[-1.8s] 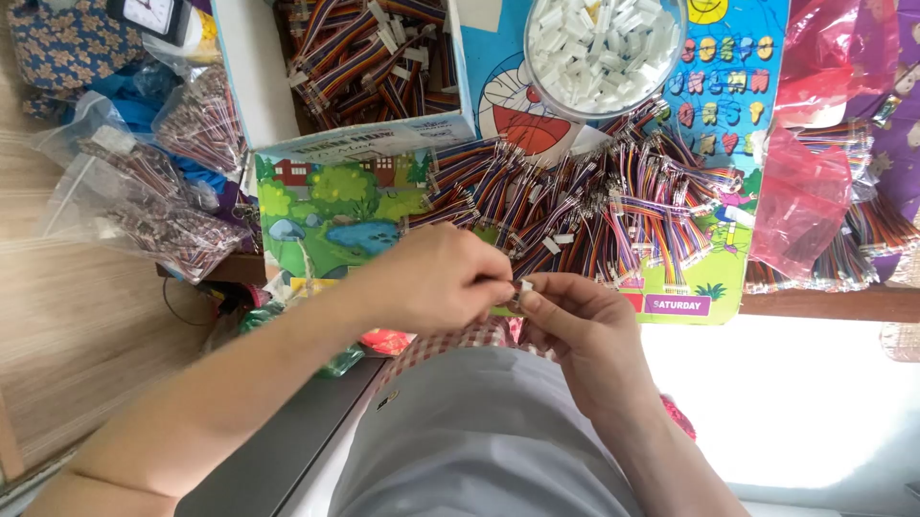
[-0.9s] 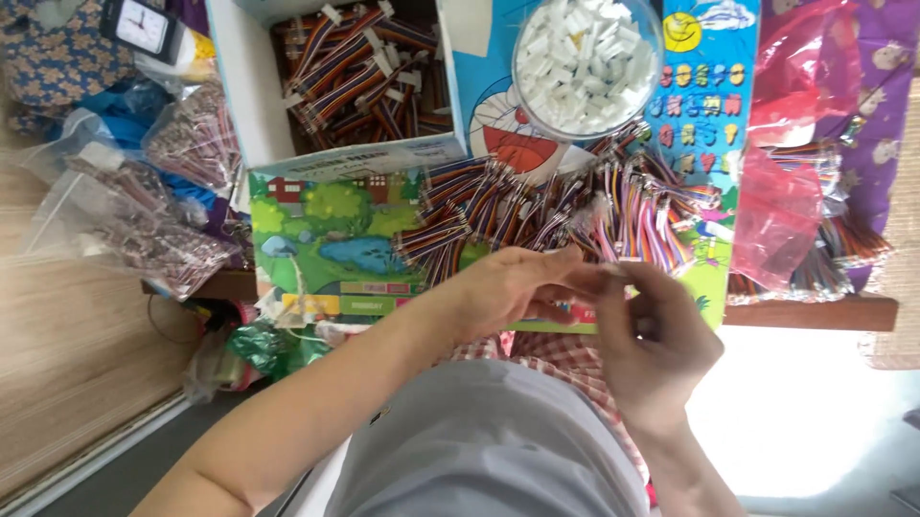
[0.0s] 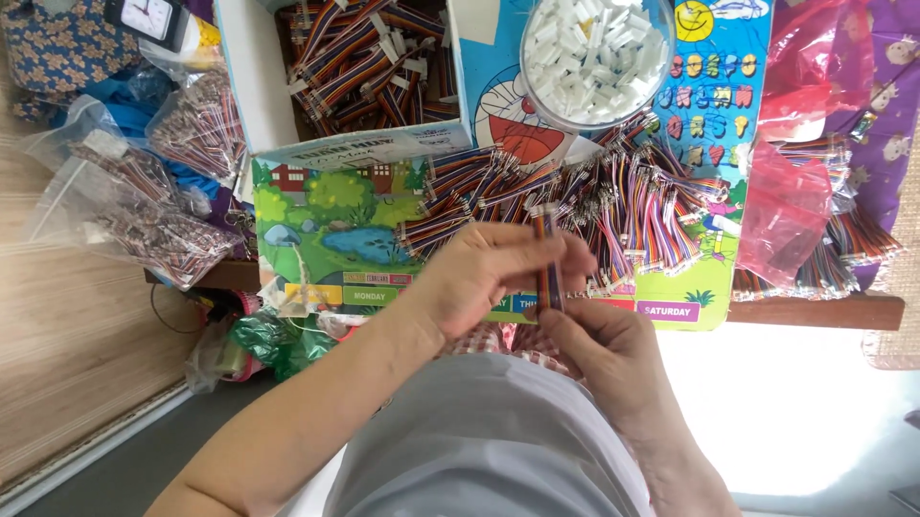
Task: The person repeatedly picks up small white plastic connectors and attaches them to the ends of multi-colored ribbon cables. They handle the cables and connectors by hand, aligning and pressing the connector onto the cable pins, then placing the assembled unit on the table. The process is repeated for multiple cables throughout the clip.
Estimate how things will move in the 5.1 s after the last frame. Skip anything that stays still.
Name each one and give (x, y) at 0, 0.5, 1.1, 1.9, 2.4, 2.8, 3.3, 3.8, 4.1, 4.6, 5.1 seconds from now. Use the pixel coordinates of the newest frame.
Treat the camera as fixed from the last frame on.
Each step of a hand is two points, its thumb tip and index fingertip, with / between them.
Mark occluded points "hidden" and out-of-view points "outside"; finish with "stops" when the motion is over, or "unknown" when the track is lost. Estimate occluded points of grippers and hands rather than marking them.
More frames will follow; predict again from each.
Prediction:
multicolored ribbon cable: (548, 263) (532, 340) (518, 299) (510, 346) (479, 324) (474, 334) (500, 334) (536, 310) (546, 305) (525, 301) (511, 273)
small white connector: hidden hidden (572, 294) (555, 365) (550, 346) (544, 352) (548, 339) (568, 311) (577, 301) (559, 289) (542, 267)
left hand: (561, 245)/(583, 252) (578, 321)/(565, 339) (540, 320)/(552, 325) (534, 367)/(525, 378) (529, 340)/(526, 355) (517, 348)/(506, 366) (527, 350)/(519, 359) (566, 329)/(548, 349) (586, 322)/(574, 348) (547, 302)/(525, 335) (536, 288)/(533, 309)
right hand: (546, 316)/(541, 345) (571, 277)/(562, 283) (574, 312)/(579, 239) (547, 335)/(523, 325) (554, 360)/(546, 327) (549, 367)/(538, 330) (558, 352)/(541, 325) (573, 327)/(567, 305) (583, 312)/(570, 297) (567, 300)/(552, 284) (548, 284)/(540, 266)

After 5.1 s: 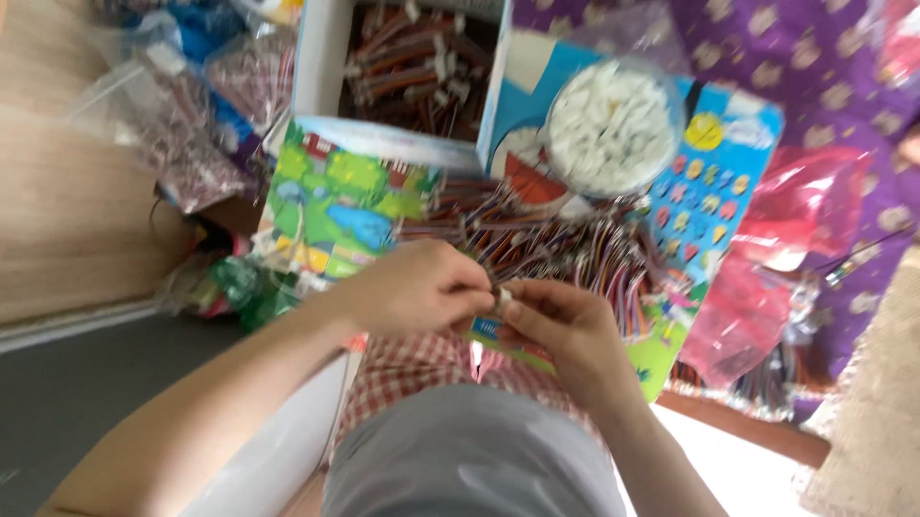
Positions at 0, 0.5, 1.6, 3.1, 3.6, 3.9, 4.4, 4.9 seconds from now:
multicolored ribbon cable: hidden hidden (460, 217) (466, 336) (485, 294) (470, 312) (445, 334) (447, 336)
handful of white connectors: hidden hidden (603, 143) hidden (552, 324) (542, 332) (536, 327) (529, 323)
left hand: (490, 312)/(482, 329) (415, 187)/(429, 179) (470, 218)/(480, 215) (511, 330)/(493, 355) (505, 300)/(510, 314) (501, 328)/(508, 340) (470, 347)/(478, 351) (473, 351)/(482, 354)
right hand: (502, 312)/(503, 296) (573, 150)/(600, 144) (609, 107)/(600, 106) (498, 293)/(488, 283) (543, 273)/(516, 265) (527, 302)/(519, 294) (496, 338)/(492, 324) (505, 346)/(500, 317)

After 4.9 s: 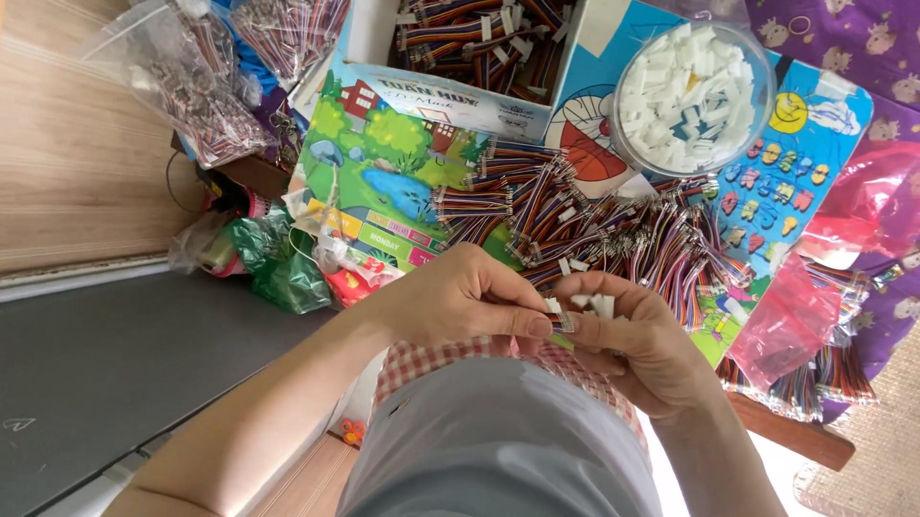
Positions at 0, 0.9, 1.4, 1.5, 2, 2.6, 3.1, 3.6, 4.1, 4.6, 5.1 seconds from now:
handful of white connectors: (594, 304) (624, 317) (616, 323) (613, 323) (600, 331) (616, 323) (611, 324) (601, 329) (653, 309) (615, 322) (577, 335)
small white connector: (553, 306) (568, 319) (558, 318) (558, 320) (549, 315) (563, 309) (560, 311) (556, 311) hidden hidden hidden
left hand: (548, 331)/(555, 335) (547, 332)/(556, 335) (545, 336)/(557, 335) (541, 339)/(554, 339) (544, 329)/(508, 340) (552, 298)/(523, 338) (539, 297)/(530, 334) (533, 310)/(540, 326) (478, 158)/(478, 167) (494, 222)/(488, 219) (551, 261)/(561, 245)
right hand: (566, 327)/(559, 296) (579, 336)/(569, 309) (564, 329)/(561, 309) (563, 334)/(561, 314) (544, 329)/(547, 316) (565, 319)/(564, 309) (558, 327)/(560, 307) (540, 317)/(545, 304) (673, 249)/(636, 272) (539, 285)/(521, 287) (546, 285)/(534, 299)

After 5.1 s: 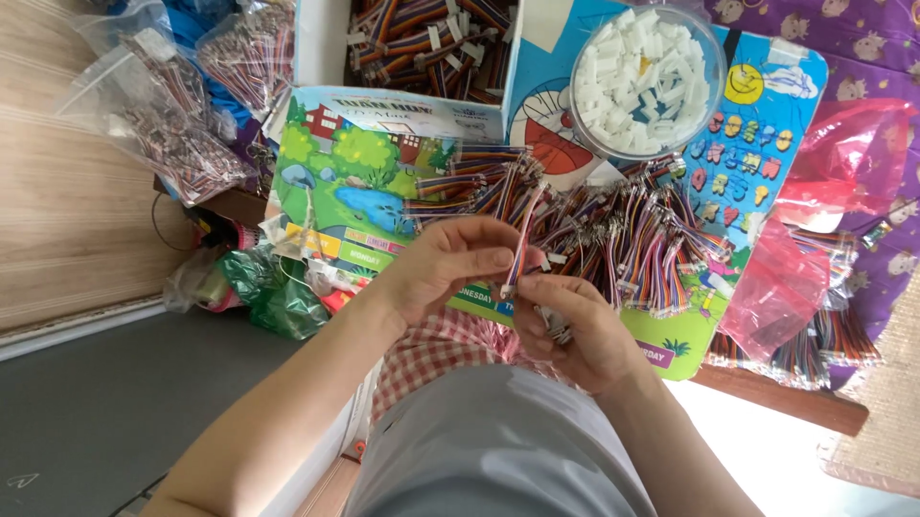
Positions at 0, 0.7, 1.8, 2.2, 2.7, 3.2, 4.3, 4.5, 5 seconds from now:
handful of white connectors: (556, 329) hidden (575, 329) (579, 311) (581, 324) (601, 316) (606, 306) stops
multicolored ribbon cable: (520, 247) (517, 277) (516, 298) (516, 301) (507, 297) (483, 313) (491, 308) (505, 305) (511, 291)
small white connector: hidden hidden (556, 298) (552, 265) (543, 292) (544, 307) (543, 307) (545, 308) (545, 293)
left hand: (517, 258)/(527, 241) (541, 257)/(560, 256) (543, 319)/(555, 319) (550, 311)/(564, 307) (537, 314)/(547, 317) (534, 320)/(535, 332) (525, 315)/(534, 328) (527, 320)/(537, 328) (540, 305)/(534, 325)
right hand: (520, 283)/(510, 298) (521, 332)/(509, 339) (559, 285)/(547, 275) (562, 261)/(549, 244) (549, 310)/(537, 283) (557, 316)/(545, 297) (552, 323)/(543, 302) (551, 320)/(544, 302) (540, 306)/(545, 293)

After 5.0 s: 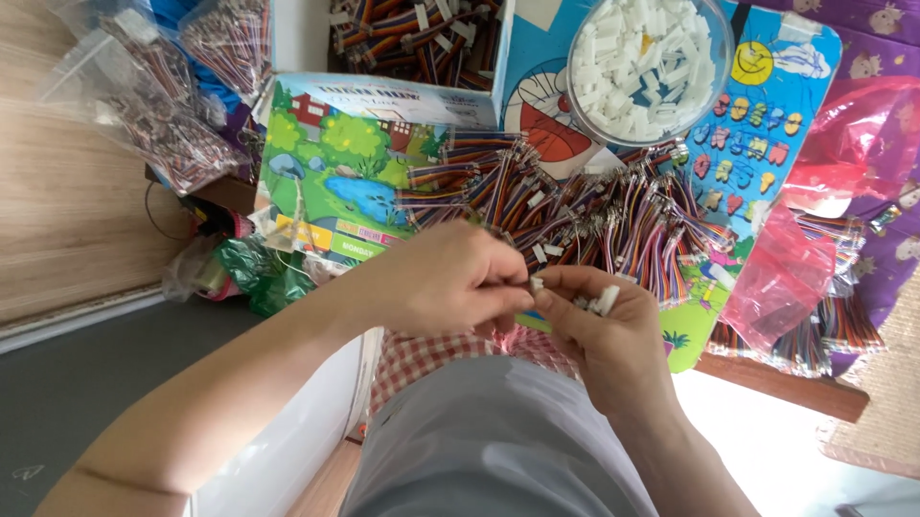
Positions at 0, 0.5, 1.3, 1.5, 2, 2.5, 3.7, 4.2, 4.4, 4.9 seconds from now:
handful of white connectors: (598, 302) (596, 296) (601, 284) (601, 284) (590, 290) (618, 296) hidden (585, 309) (573, 297) (598, 313)
multicolored ribbon cable: (500, 284) (497, 281) (505, 264) (515, 265) (512, 271) hidden hidden hidden hidden hidden
small white connector: (536, 284) (532, 286) (540, 264) (541, 265) (534, 270) hidden hidden hidden hidden hidden
multicolored ribbon cable: hidden hidden hidden hidden hidden hidden (498, 246) (516, 314) (519, 276) (509, 287)
left hand: (529, 301)/(523, 320) (509, 294)/(496, 309) (531, 269)/(524, 257) (520, 276)/(504, 263) (516, 271)/(506, 265) (452, 34)/outside (509, 221)/(529, 218) (554, 299)/(543, 320) (546, 279)/(551, 293) (540, 298)/(549, 310)
right hand: (531, 299)/(536, 284) (532, 299)/(539, 285) (540, 276)/(539, 265) (542, 277)/(544, 265) (535, 280)/(537, 267) (613, 241)/(584, 254) (502, 303)/(494, 303) (545, 257)/(534, 253) (561, 244)/(547, 242) (561, 298)/(555, 270)

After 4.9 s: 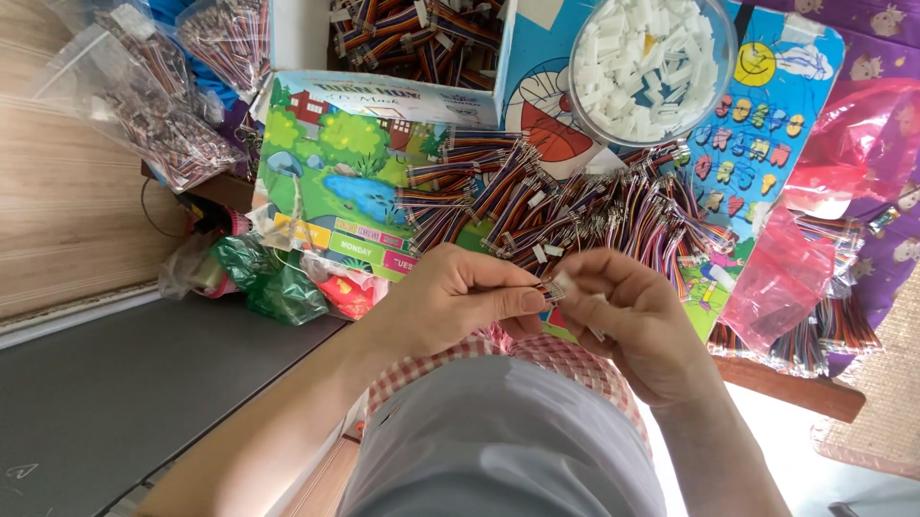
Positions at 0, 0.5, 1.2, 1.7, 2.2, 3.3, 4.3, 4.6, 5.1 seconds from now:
handful of white connectors: (599, 316) (594, 323) (602, 342) (588, 313) (580, 317) (573, 303) (610, 299) (593, 296) hidden
multicolored ribbon cable: (510, 290) (513, 310) (476, 322) (474, 319) (494, 300) (487, 281) hidden hidden hidden
small white connector: (562, 286) (555, 313) (544, 310) (535, 309) (529, 302) (527, 282) hidden hidden hidden
left hand: (542, 301)/(551, 313) (543, 325)/(550, 337) (528, 323)/(529, 336) (518, 326)/(521, 331) (514, 318)/(518, 327) (500, 289)/(479, 304) unknown
right hand: (562, 301)/(557, 272) (555, 321)/(542, 295) (556, 324)/(545, 290) (544, 321)/(535, 294) (524, 310)/(531, 293) (527, 298)/(534, 284) (602, 243)/(580, 252) (590, 241)/(567, 246) (514, 254)/(506, 266)

